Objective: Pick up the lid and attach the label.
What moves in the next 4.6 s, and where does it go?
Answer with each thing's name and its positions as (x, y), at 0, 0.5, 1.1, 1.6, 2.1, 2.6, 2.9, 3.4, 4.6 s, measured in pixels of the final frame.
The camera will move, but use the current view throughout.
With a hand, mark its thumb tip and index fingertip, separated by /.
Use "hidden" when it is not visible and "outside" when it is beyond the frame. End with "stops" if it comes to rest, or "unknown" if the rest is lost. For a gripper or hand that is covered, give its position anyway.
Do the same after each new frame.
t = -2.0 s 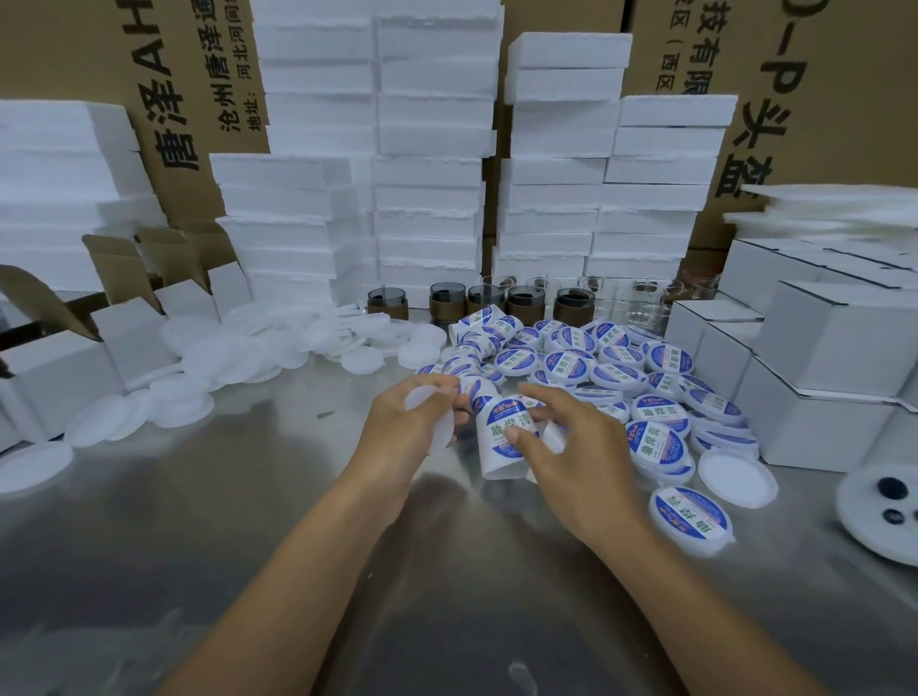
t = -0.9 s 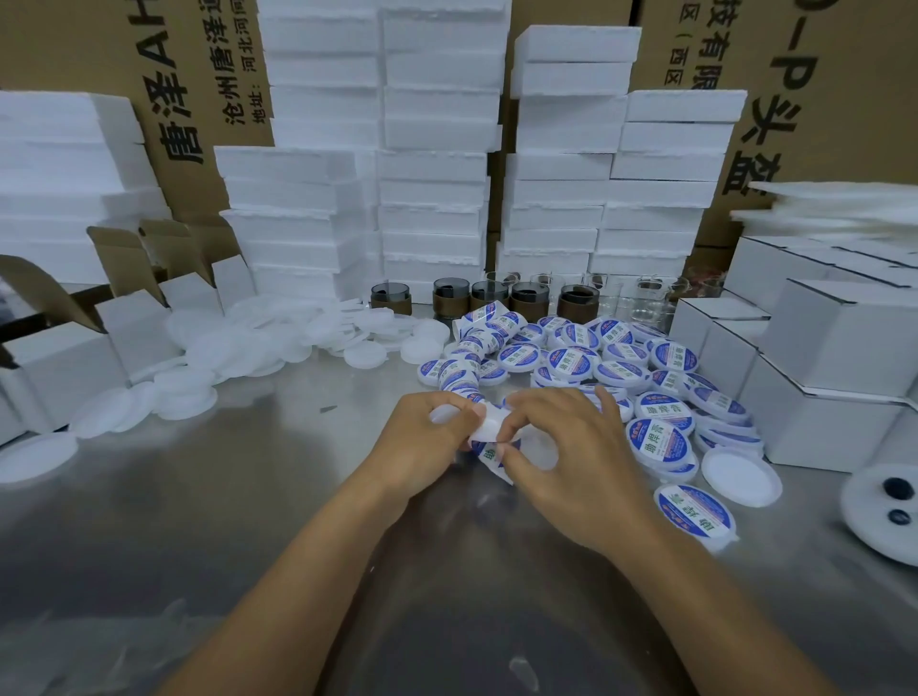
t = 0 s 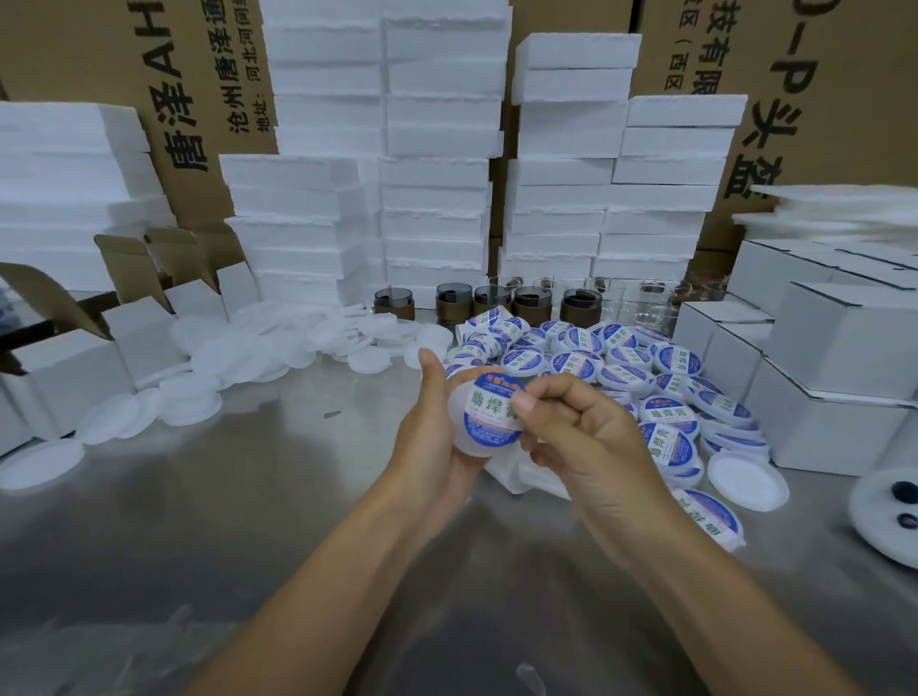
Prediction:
round white plastic lid: (478, 418) (495, 421) (501, 423) (502, 423) (515, 420) (524, 420) (516, 420) (519, 407) (621, 375)
round blue and white label: (493, 410) (495, 420) (501, 422) (503, 423) (515, 420) (524, 420) (516, 420) (519, 407) (621, 374)
left hand: (425, 347)/(507, 371) (438, 352)/(515, 386) (448, 354)/(526, 386) (458, 353)/(531, 387) (534, 434)/(552, 382) (523, 402)/(554, 384) (513, 387)/(545, 377) (532, 397)/(539, 390) (468, 379)/(471, 367)
right hand: (518, 403)/(519, 407) (499, 409)/(517, 409) (504, 410)/(529, 414) (506, 413)/(532, 417) (521, 405)/(543, 410) (530, 390)/(553, 413) (525, 383)/(524, 417) (539, 379)/(524, 394) (631, 387)/(646, 350)

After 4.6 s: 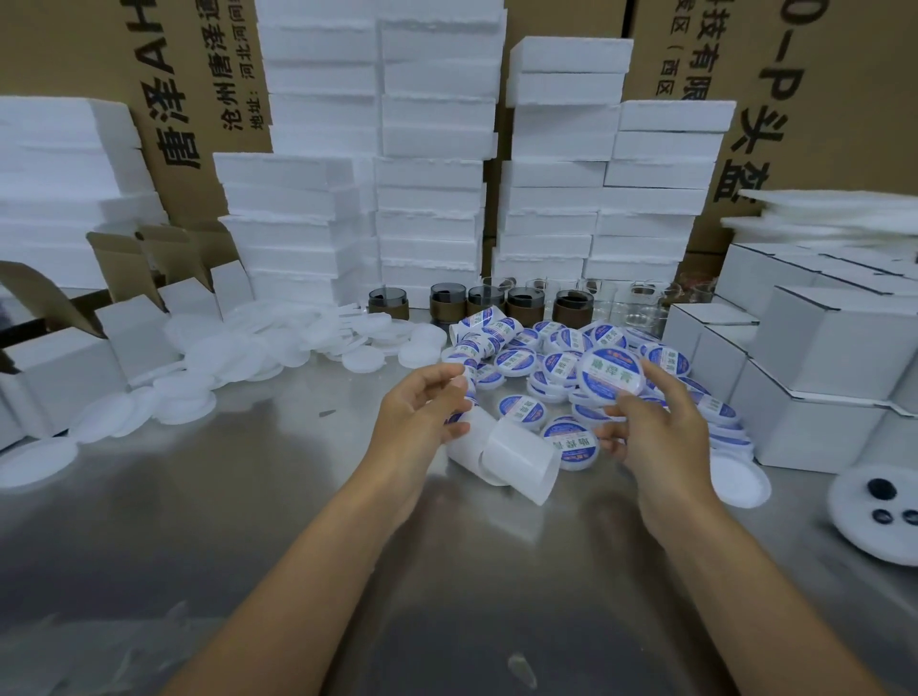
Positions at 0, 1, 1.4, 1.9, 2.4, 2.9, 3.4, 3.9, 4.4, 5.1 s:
round white plastic lid: hidden hidden hidden (378, 357) (518, 401) (431, 381) (394, 389) (418, 420) (447, 452) (443, 436)
long strip of labels on white backing: (495, 448) (495, 448) (495, 448) (495, 448) (495, 448) (495, 448) (492, 414) (515, 426) (494, 456) (505, 457)
left hand: (462, 379)/(465, 367) (364, 371)/(356, 352) (388, 353)/(366, 341) (398, 355)/(373, 334) (526, 428)/(511, 359) (430, 351)/(445, 331) (396, 363)/(402, 335) (436, 383)/(445, 377) (492, 390)/(510, 397) (460, 376)/(480, 378)
right hand: (620, 387)/(636, 351) (588, 397)/(611, 368) (568, 396)/(583, 356) (565, 398)/(576, 357) (536, 389)/(530, 372) (503, 382)/(488, 376) (461, 426)/(500, 407) (509, 390)/(502, 396) (521, 417)/(487, 423) (557, 493)/(544, 468)

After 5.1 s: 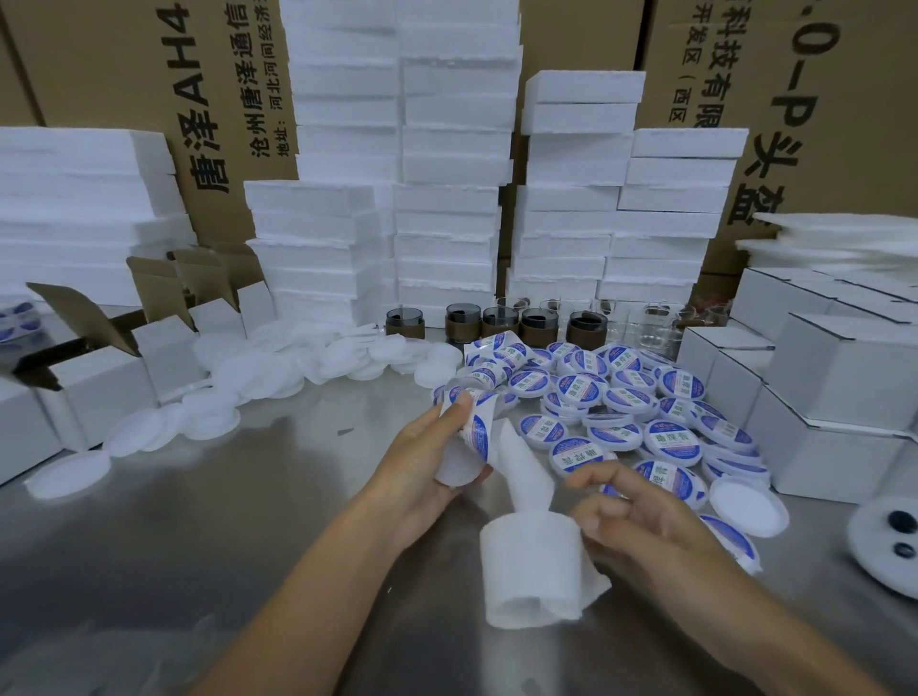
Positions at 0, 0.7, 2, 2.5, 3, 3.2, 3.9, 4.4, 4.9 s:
round white plastic lid: (459, 458) (471, 460) (501, 477) (466, 437) (471, 437) (464, 430) (475, 458) (478, 469) (487, 476)
long strip of labels on white backing: (519, 481) (534, 459) (544, 568) (523, 542) (522, 542) (518, 531) (543, 531) (535, 532) (527, 540)
round blue and white label: hidden hidden (544, 649) (529, 605) (524, 606) (520, 589) (540, 517) (536, 498) (538, 494)
round blue and white label: hidden hidden (542, 572) (517, 525) (520, 528) (515, 515) (543, 458) (543, 438) (537, 439)
left hand: (476, 400)/(495, 401) (499, 399)/(519, 410) (554, 487)/(563, 450) (506, 428)/(487, 376) (514, 429)/(495, 395) (506, 413)/(492, 397) (517, 442)/(508, 422) (528, 460)/(515, 436) (535, 465)/(524, 444)
right hand: (571, 519)/(558, 493) (558, 420)/(555, 414) (515, 625)/(477, 638) outside/(497, 663) (572, 555)/(603, 496) (521, 509)/(541, 469) (532, 478)/(558, 443) (539, 468)/(558, 443) (533, 495)/(533, 452)

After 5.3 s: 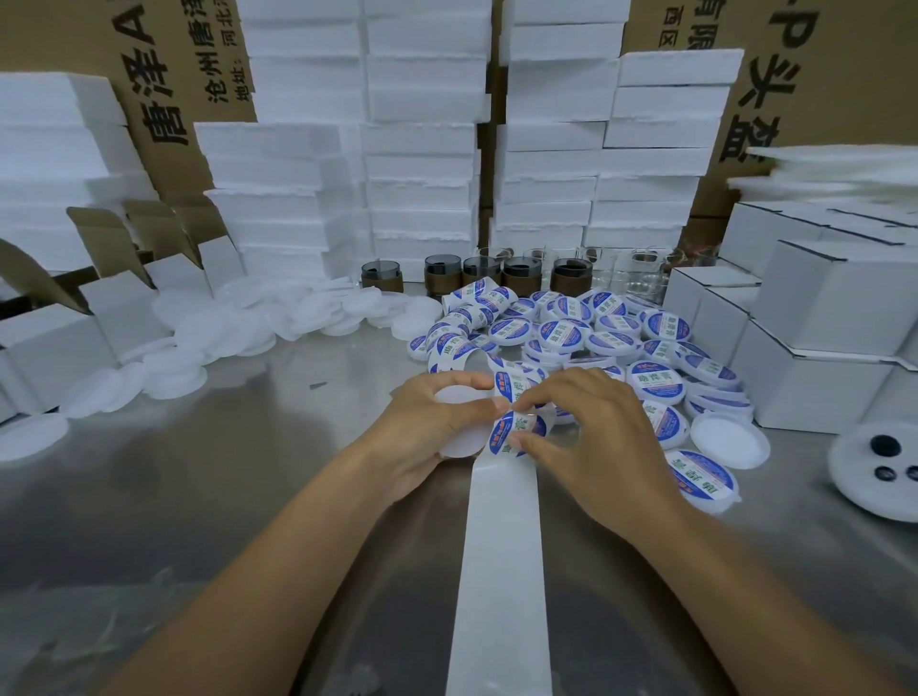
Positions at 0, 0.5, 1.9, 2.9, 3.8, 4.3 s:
round white plastic lid: (460, 420) (452, 411) (491, 399) (502, 404) (529, 433) (523, 410)
long strip of labels on white backing: (503, 481) (504, 480) (497, 501) stops
round blue and white label: (515, 433) (506, 443) (495, 401) (502, 404) (529, 433) (523, 410)
left hand: (510, 405)/(499, 388) (501, 400)/(489, 382) (439, 324)/(507, 356) (529, 377)/(531, 368) (514, 366)/(549, 373) (531, 412)/(552, 346)
right hand: (507, 436)/(512, 404) (511, 432)/(517, 429) (499, 397)/(522, 393) (508, 396)/(532, 395) (519, 384)/(560, 386) (528, 379)/(559, 370)

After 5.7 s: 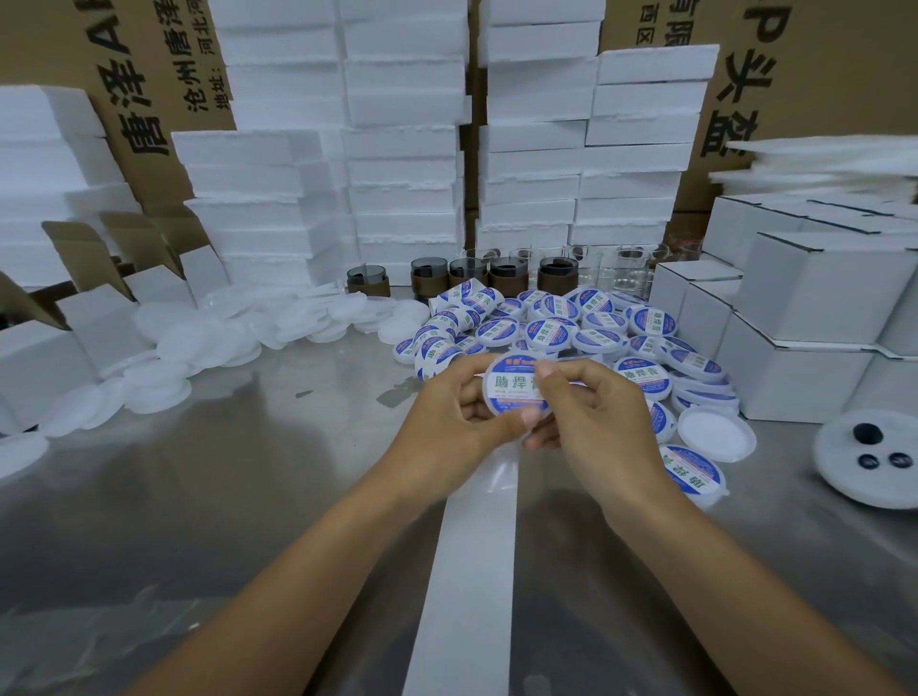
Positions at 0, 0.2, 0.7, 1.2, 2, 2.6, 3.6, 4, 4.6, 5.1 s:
round white plastic lid: (518, 387) (503, 374) (536, 349) (638, 379) hidden hidden hidden hidden hidden hidden
round white plastic lid: hidden hidden hidden hidden hidden (432, 296) (468, 386) (416, 382) (442, 417) (451, 418)
long strip of labels on white backing: (480, 502) (480, 502) (480, 502) (480, 502) (480, 502) (480, 502) (480, 502) (480, 502) (500, 469) (498, 475)
round blue and white label: (518, 387) (503, 374) (536, 349) hidden hidden hidden hidden hidden hidden hidden
left hand: (535, 409)/(526, 363) (516, 392)/(506, 349) (493, 372)/(496, 344) (434, 363)/(450, 352) (363, 309)/(348, 306) (396, 267)/(408, 285) (489, 345)/(508, 353) (430, 347)/(443, 337) (477, 386)/(480, 391) (483, 384)/(493, 384)
right hand: (535, 355)/(526, 376) (521, 366)/(519, 360) (548, 357)/(559, 318) (637, 370)/(640, 344) (574, 409)/(585, 377) (565, 388)/(573, 363) (484, 383)/(478, 389) (512, 389)/(501, 350) (510, 392)/(513, 357) (500, 407)/(502, 384)

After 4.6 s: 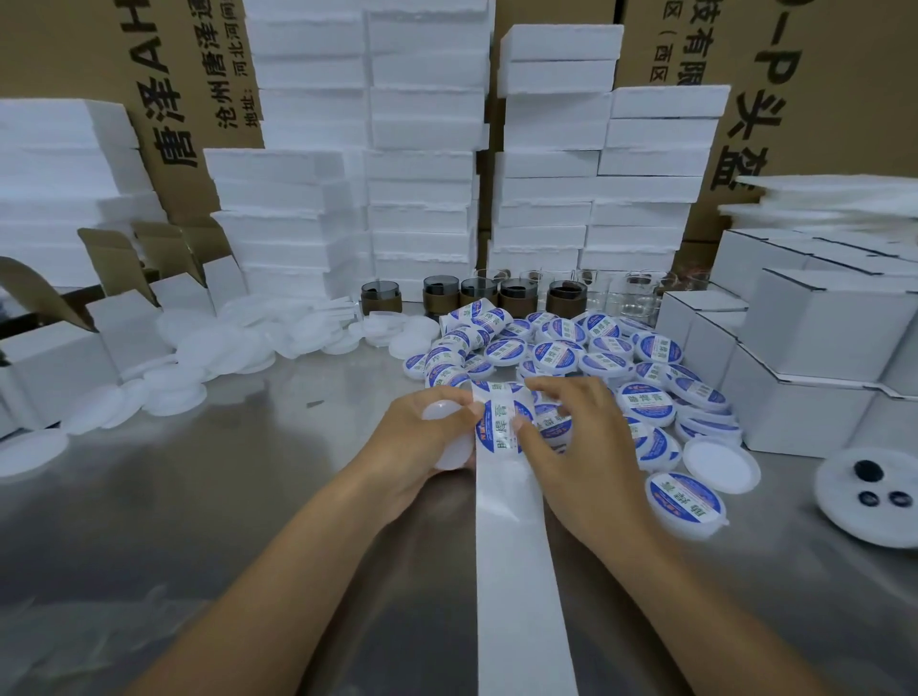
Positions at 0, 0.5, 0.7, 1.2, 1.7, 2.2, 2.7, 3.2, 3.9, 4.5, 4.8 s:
round white plastic lid: (449, 433) (457, 435) (456, 434) (442, 427) (404, 392) (476, 411) (486, 413) (495, 412) (495, 417) (498, 422) (516, 412)
long strip of labels on white backing: (506, 488) (503, 491) (507, 493) (492, 494) (483, 509) stops
round blue and white label: (502, 426) (503, 430) (508, 435) (501, 434) (543, 365) (486, 410) (486, 413) (495, 412) (495, 417) (498, 422) (516, 412)
left hand: (484, 405)/(487, 410) (491, 403)/(500, 404) (492, 395)/(498, 407) (473, 385)/(475, 401) (370, 323)/(401, 352) (424, 334)/(493, 371) (437, 340)/(513, 374) (512, 387)/(532, 366) (508, 382)/(532, 368) (504, 382)/(535, 376) (515, 383)/(538, 376)
right hand: (516, 413)/(520, 378) (506, 426)/(509, 404) (507, 432)/(512, 408) (523, 423)/(514, 424) (555, 366)/(562, 368) (496, 407)/(487, 405) (493, 402)/(505, 410) (501, 399)/(512, 407) (502, 399)/(516, 409) (495, 401)/(490, 399) (525, 381)/(504, 384)

